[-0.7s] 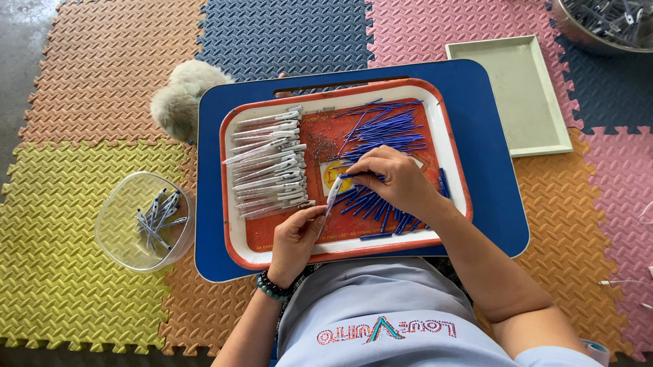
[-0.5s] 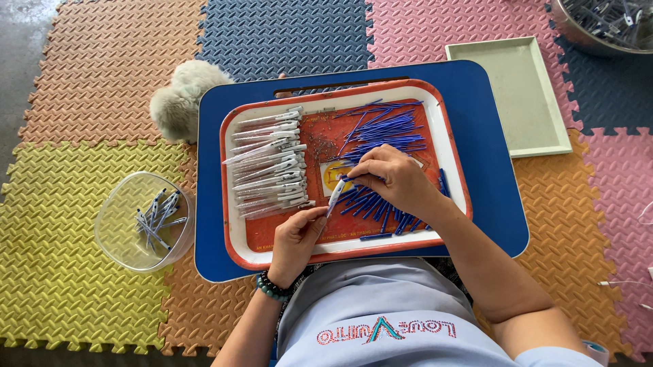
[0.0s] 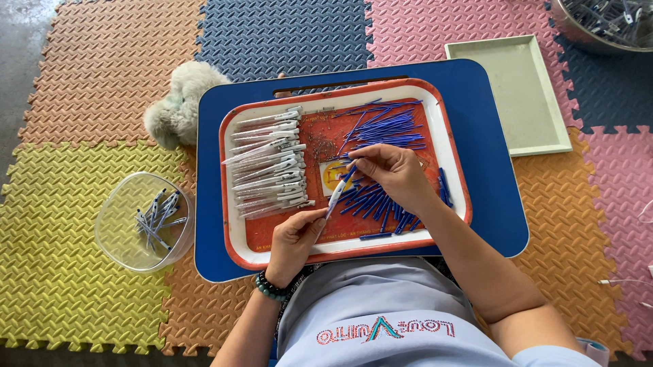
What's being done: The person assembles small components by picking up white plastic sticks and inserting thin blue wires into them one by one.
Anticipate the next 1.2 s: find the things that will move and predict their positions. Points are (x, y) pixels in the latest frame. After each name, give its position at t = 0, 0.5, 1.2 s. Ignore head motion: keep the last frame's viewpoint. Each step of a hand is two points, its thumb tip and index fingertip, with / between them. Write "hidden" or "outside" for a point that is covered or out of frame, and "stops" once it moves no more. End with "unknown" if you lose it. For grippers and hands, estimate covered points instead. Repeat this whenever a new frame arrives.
thin blue wire: (351, 171) (345, 186) hidden
right hand: (357, 162)/(353, 156) (352, 173)/(348, 170) (351, 183)/(346, 180)

